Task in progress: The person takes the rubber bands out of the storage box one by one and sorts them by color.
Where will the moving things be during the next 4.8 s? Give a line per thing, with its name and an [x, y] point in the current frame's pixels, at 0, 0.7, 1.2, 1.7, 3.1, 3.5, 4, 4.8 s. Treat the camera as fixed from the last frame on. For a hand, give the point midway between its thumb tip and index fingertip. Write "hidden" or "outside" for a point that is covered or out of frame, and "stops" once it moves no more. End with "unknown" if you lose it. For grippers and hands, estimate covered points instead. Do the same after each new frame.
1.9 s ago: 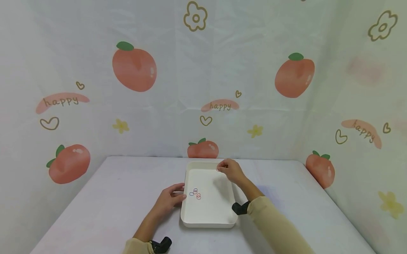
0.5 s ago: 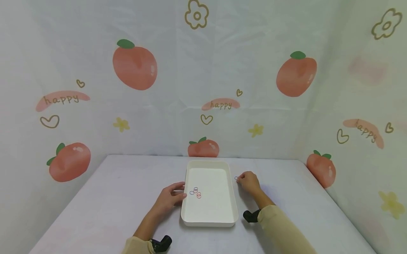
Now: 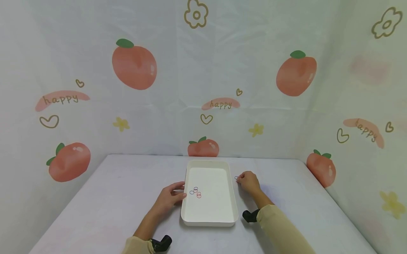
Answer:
blue rubber band: [196, 188] [196, 188] [196, 188] [196, 188] [196, 188] [196, 189] [197, 188] [207, 177]
right hand: [237, 183] [236, 172] [225, 167] [212, 167] [193, 189] [194, 190] [195, 189] [206, 178]

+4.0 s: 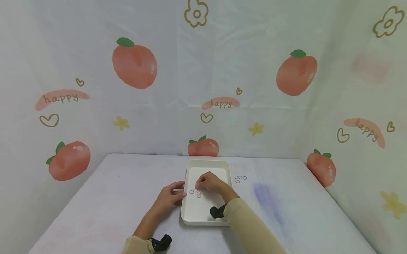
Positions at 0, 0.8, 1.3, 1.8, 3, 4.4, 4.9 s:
blue rubber band: [196, 188] [207, 177] [223, 173] [239, 175] [250, 178] hidden hidden
right hand: [194, 189] [206, 177] [222, 172] [238, 175] [249, 179] [242, 170] [226, 167]

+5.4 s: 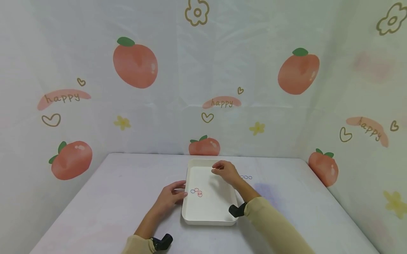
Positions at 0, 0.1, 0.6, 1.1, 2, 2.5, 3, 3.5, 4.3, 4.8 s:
blue rubber band: [193, 191] [193, 191] [193, 191] [193, 191] [193, 191] [193, 191] [194, 191] [195, 191] [202, 185] [214, 183]
right hand: [211, 171] [208, 172] [198, 179] [192, 186] [190, 192] [191, 194] [193, 193] [193, 192] [200, 186] [212, 183]

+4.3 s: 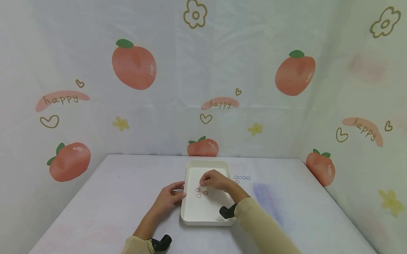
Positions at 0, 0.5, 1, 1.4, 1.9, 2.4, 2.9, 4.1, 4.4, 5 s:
blue rubber band: [200, 186] [213, 183] [228, 182] [238, 182] [242, 182] [242, 181] [242, 181] hidden hidden [242, 182]
right hand: [199, 186] [211, 184] [226, 182] [237, 183] [242, 182] [241, 182] [240, 181] [220, 167] [210, 171] [201, 189]

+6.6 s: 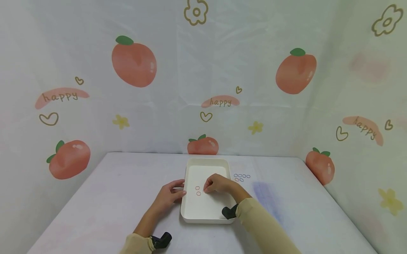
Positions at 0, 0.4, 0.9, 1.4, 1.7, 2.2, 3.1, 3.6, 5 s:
red rubber band: [205, 190] [205, 191] [205, 192] [206, 192] [207, 189] [219, 177] [243, 176] [247, 180] [245, 180]
right hand: [203, 193] [203, 194] [204, 195] [204, 195] [207, 190] [217, 178] [242, 175] [247, 179] [243, 180]

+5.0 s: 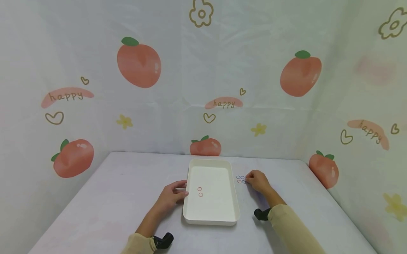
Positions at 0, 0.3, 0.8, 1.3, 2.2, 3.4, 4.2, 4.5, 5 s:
blue rubber band: [244, 181] [243, 181] [244, 181] [249, 177] [255, 178] hidden [255, 178] stops
right hand: [246, 181] [244, 182] [243, 182] [249, 179] [255, 179] [234, 165] [205, 168] [199, 175] [197, 184]

